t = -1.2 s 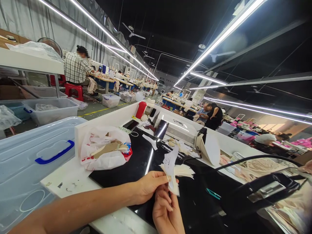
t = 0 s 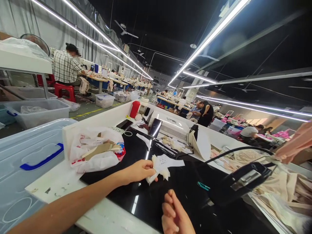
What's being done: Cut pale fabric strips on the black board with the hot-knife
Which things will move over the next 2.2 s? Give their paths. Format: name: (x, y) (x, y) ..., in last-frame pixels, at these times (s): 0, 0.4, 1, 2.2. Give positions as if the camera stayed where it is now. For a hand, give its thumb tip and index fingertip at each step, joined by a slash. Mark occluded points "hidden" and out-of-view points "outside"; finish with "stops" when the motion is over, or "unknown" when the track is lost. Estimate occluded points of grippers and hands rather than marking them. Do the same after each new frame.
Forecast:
bundle of pale fabric pieces with white paper label: (161, 166) (169, 184) (160, 153) (172, 125)
left hand: (157, 176)/(160, 176) (156, 191)/(164, 191) (151, 154)/(150, 161) (149, 169)/(153, 167)
right hand: (171, 194)/(168, 196) (171, 179)/(167, 184) (162, 151)/(164, 155) (171, 124)/(173, 124)

